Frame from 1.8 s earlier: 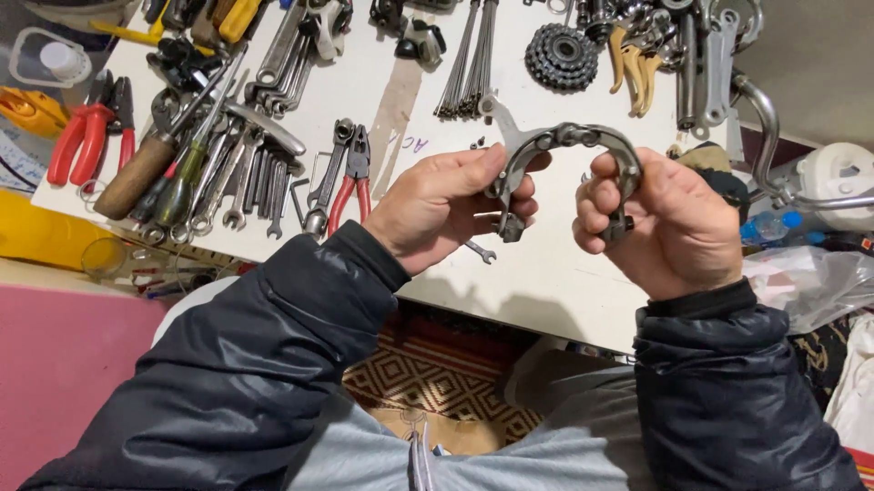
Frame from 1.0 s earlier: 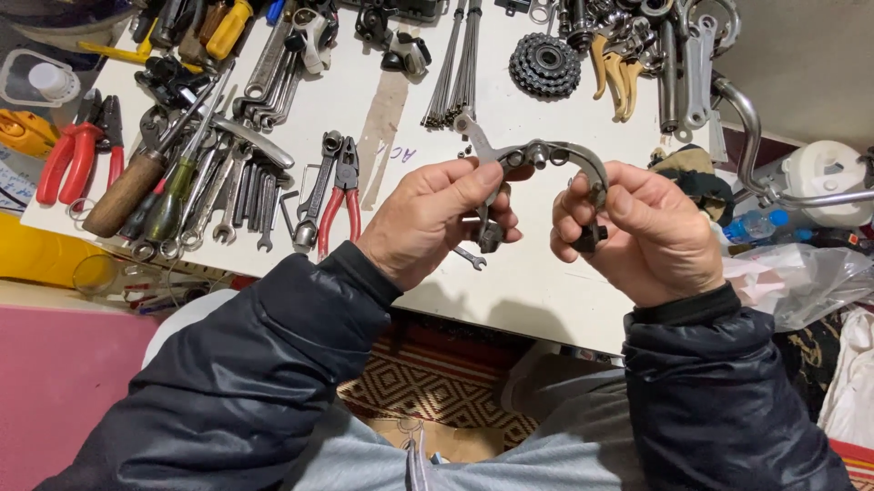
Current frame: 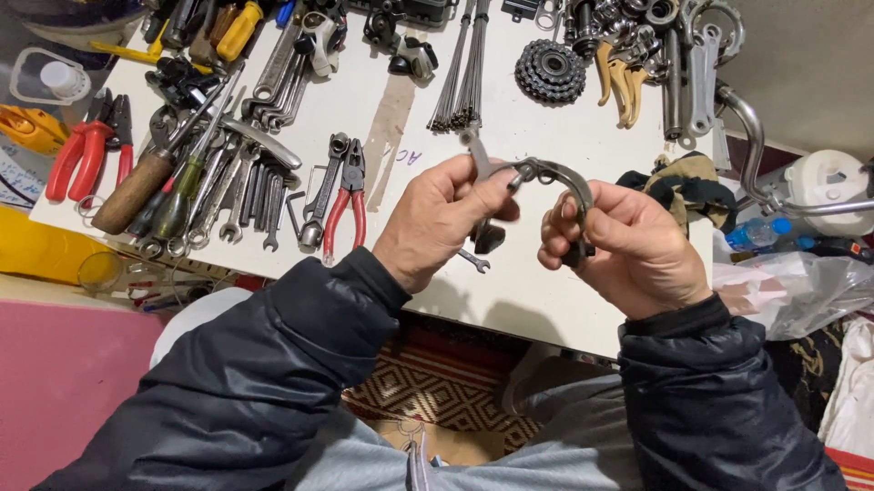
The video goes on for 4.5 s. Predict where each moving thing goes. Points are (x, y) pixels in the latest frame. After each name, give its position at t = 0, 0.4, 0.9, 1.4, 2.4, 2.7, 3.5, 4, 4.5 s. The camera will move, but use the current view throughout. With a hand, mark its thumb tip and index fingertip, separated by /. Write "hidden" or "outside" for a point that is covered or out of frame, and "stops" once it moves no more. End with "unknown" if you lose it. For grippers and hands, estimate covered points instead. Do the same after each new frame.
silver bicycle brake caliper: (530, 170) (504, 184) (500, 178) (491, 183) (481, 200) (482, 201) (490, 188) (502, 190) (511, 191)
left hand: (507, 181)/(517, 176) (535, 196)/(502, 174) (530, 188)/(498, 181) (513, 172)/(494, 180) (474, 153)/(503, 168) (479, 149)/(520, 162) (480, 151)/(499, 182) (488, 156)/(515, 199) (507, 175)/(526, 201)
right hand: (589, 216)/(568, 217) (548, 236)/(540, 221) (542, 220)/(525, 201) (537, 214)/(517, 216) (481, 303)/(508, 185) (473, 291)/(505, 176) (491, 267)/(544, 153) (495, 265)/(544, 159) (500, 270)/(545, 151)

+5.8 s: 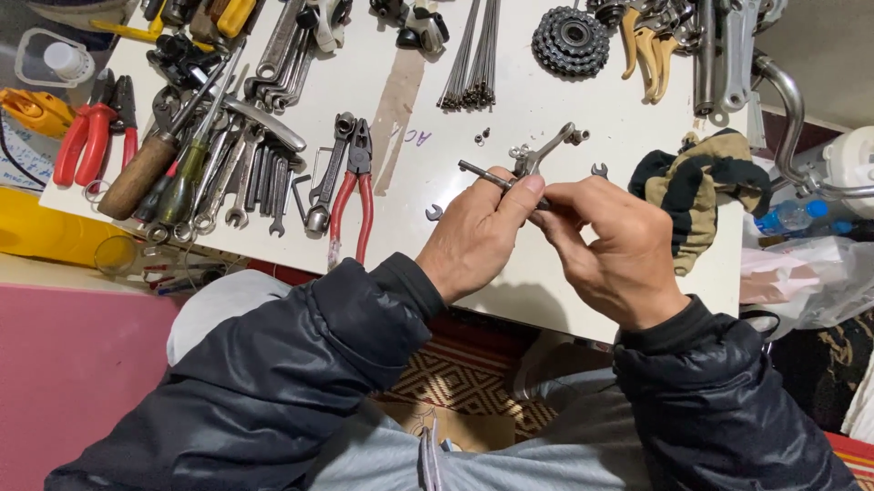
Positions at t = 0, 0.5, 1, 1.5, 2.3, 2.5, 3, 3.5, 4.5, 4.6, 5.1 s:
silver bicycle brake caliper: (527, 175) (527, 179) (522, 183) (465, 152) (401, 122) (401, 119) (431, 146) (436, 156) (417, 152) (427, 159) (431, 167)
small dark open-end wrench: (601, 175) (601, 175) (601, 175) (601, 175) (601, 175) (601, 175) (601, 175) (607, 186) (613, 198) (610, 198) (592, 183)
small dark nut: hidden (544, 206) (539, 202) (529, 208) (521, 211) stops
left hand: (532, 177)/(512, 216) (537, 193)/(526, 231) (536, 189)/(523, 231) (472, 122)/(477, 155) (404, 99)/(404, 137) (390, 100)/(423, 121) (409, 121)/(423, 158) (426, 132)/(449, 167) (392, 118)/(423, 162) (401, 133)/(435, 168) (411, 134)/(433, 164)
right hand: (537, 206)/(538, 197) (538, 211)/(543, 207) (546, 209)/(542, 200) (533, 208)/(528, 199) (506, 175)/(503, 179) (497, 175)/(495, 176) (472, 164)/(464, 147) (472, 154)/(467, 139) (622, 211)/(623, 191) (620, 212)/(618, 191) (589, 186)/(595, 192)

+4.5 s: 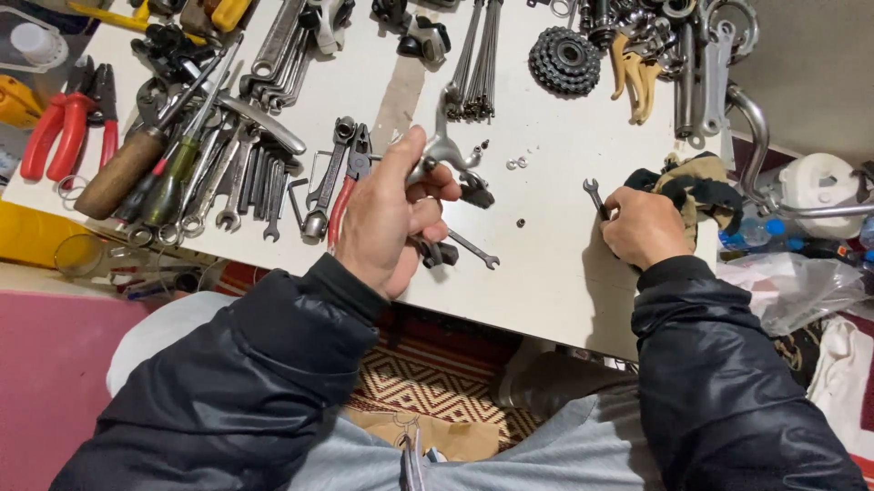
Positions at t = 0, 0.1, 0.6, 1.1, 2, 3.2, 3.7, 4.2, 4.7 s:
silver bicycle brake caliper: (440, 164) (446, 170) (448, 178) (484, 211) (496, 209) (488, 178) (495, 183) (500, 180) (506, 179)
small dark open-end wrench: (604, 211) (600, 211) (592, 198) (527, 222) (537, 228) (515, 239) (527, 237) (523, 233) (520, 254)
left hand: (417, 129)/(444, 173) (422, 144)/(453, 179) (430, 145)/(450, 175) (481, 178)/(470, 211) (493, 178)/(498, 214) (474, 149)/(480, 201) (488, 146)/(496, 211) (490, 153)/(502, 225) (491, 150)/(496, 236)
right hand: (611, 224)/(612, 205) (610, 225)/(607, 205) (587, 200)/(592, 206) (528, 221)/(522, 228) (535, 227)/(536, 229) (512, 244)/(509, 223) (520, 224)/(515, 201) (530, 231)/(517, 207) (519, 237)/(506, 221)

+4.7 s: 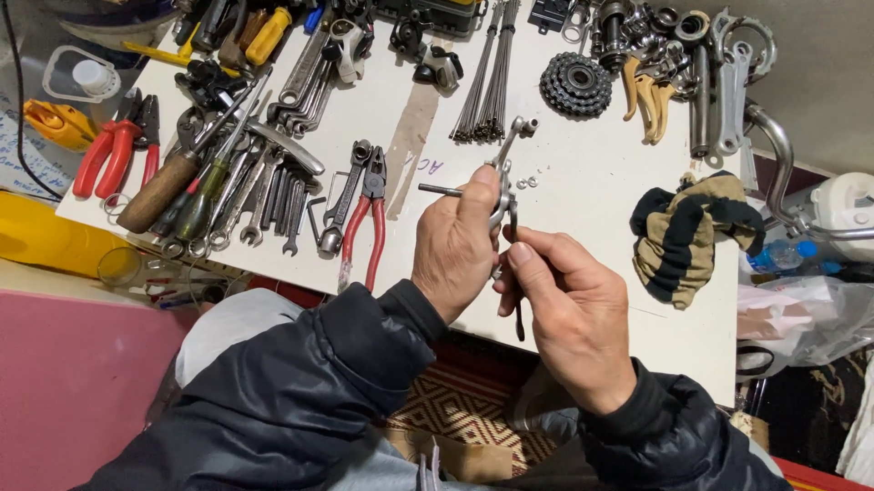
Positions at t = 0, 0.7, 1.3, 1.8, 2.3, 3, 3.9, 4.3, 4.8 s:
silver bicycle brake caliper: (503, 198) (502, 178) (520, 216) (523, 222) (525, 206) (501, 178) (506, 196) (505, 196) (493, 194)
small dark open-end wrench: (516, 270) (556, 295) (551, 274) (558, 265) (545, 275) (572, 251) (579, 260) (579, 252) (585, 246)
left hand: (488, 170)/(494, 252) (487, 161)/(497, 219) (515, 185)/(501, 219) (521, 191)/(506, 223) (513, 175)/(509, 253) (481, 153)/(517, 180) (498, 162)/(495, 211) (503, 161)/(502, 203) (482, 161)/(493, 199)
right hand: (516, 253)/(504, 238) (547, 258)/(527, 267) (546, 249)/(539, 245) (552, 247)/(550, 249) (544, 246)/(540, 249) (529, 264)/(540, 247) (496, 300)/(550, 234) (501, 298)/(545, 206) (557, 239)/(570, 222)

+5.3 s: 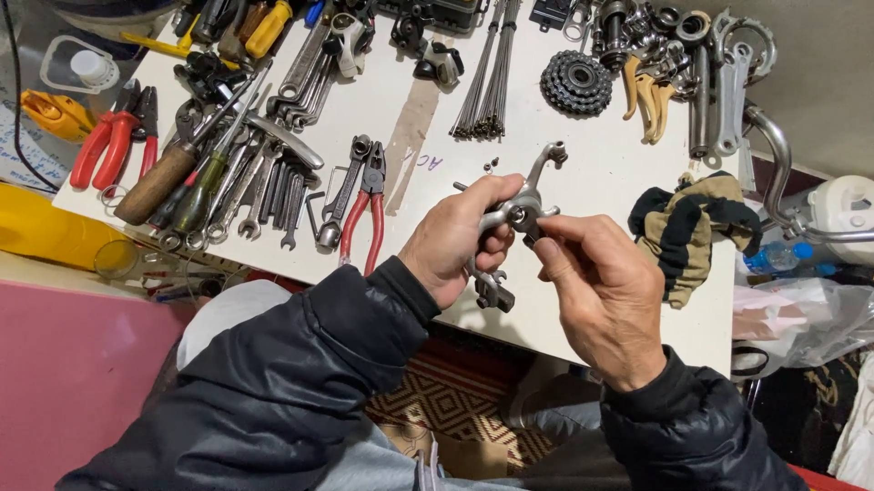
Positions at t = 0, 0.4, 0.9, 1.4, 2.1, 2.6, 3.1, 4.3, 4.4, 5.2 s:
silver bicycle brake caliper: (516, 213) (522, 227) (521, 209) (512, 173) (508, 191) (503, 189) (495, 185) (524, 196) (522, 196) (524, 180)
small dark open-end wrench: (546, 248) (577, 246) (553, 274) (535, 260) (576, 270) (571, 264) (539, 251) (528, 240) (522, 239) (533, 276)
left hand: (515, 178)/(517, 211) (526, 197)/(519, 225) (511, 178)/(501, 224) (512, 173)/(493, 220) (501, 158)/(511, 197) (500, 156)/(489, 212) (490, 154)/(503, 184) (514, 165)/(523, 213) (511, 166)/(518, 219) (530, 184)/(514, 224)
right hand: (542, 241)/(539, 227) (548, 249)/(542, 236) (534, 248)/(529, 239) (532, 245)/(525, 241) (478, 286)/(553, 186) (492, 279)/(558, 216) (482, 281)/(555, 183) (554, 228)/(542, 212) (548, 231)/(535, 214) (543, 243)/(534, 245)

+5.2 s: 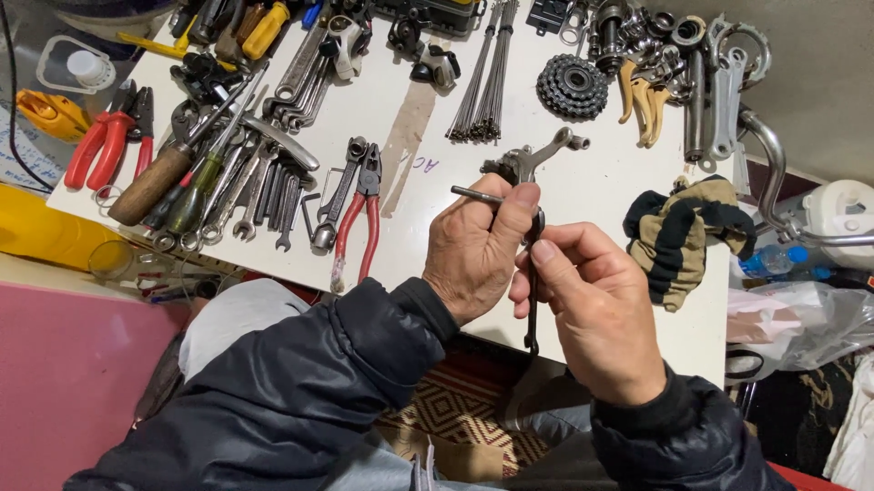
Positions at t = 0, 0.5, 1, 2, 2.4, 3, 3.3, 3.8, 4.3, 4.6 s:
silver bicycle brake caliper: (523, 184) (523, 200) (519, 204) (461, 188) (442, 190) (434, 194) (439, 191) (445, 184) (464, 189) (468, 190)
small dark open-end wrench: (533, 284) (536, 266) (526, 255) (587, 267) (576, 251) (556, 224) (556, 224) hidden hidden hidden
small metal nut: hidden hidden hidden hidden (466, 193) (458, 185) (459, 187) (439, 159) (456, 172) (462, 173)
left hand: (529, 188)/(513, 228) (508, 181)/(520, 224) (513, 179)/(520, 233) (465, 154)/(472, 180) (440, 155)/(452, 183) (426, 164)/(444, 200) (429, 162)/(447, 201) (437, 157)/(455, 200) (457, 164)/(472, 205) (461, 163)/(476, 205)
right hand: (541, 247)/(533, 250) (534, 249)/(532, 243) (535, 246)/(532, 231) (577, 249)/(583, 242) (528, 201)/(525, 194) (470, 198)/(466, 190) (477, 192)/(474, 194) (474, 184)/(476, 165) (481, 192)/(485, 178) (486, 191)/(488, 179)

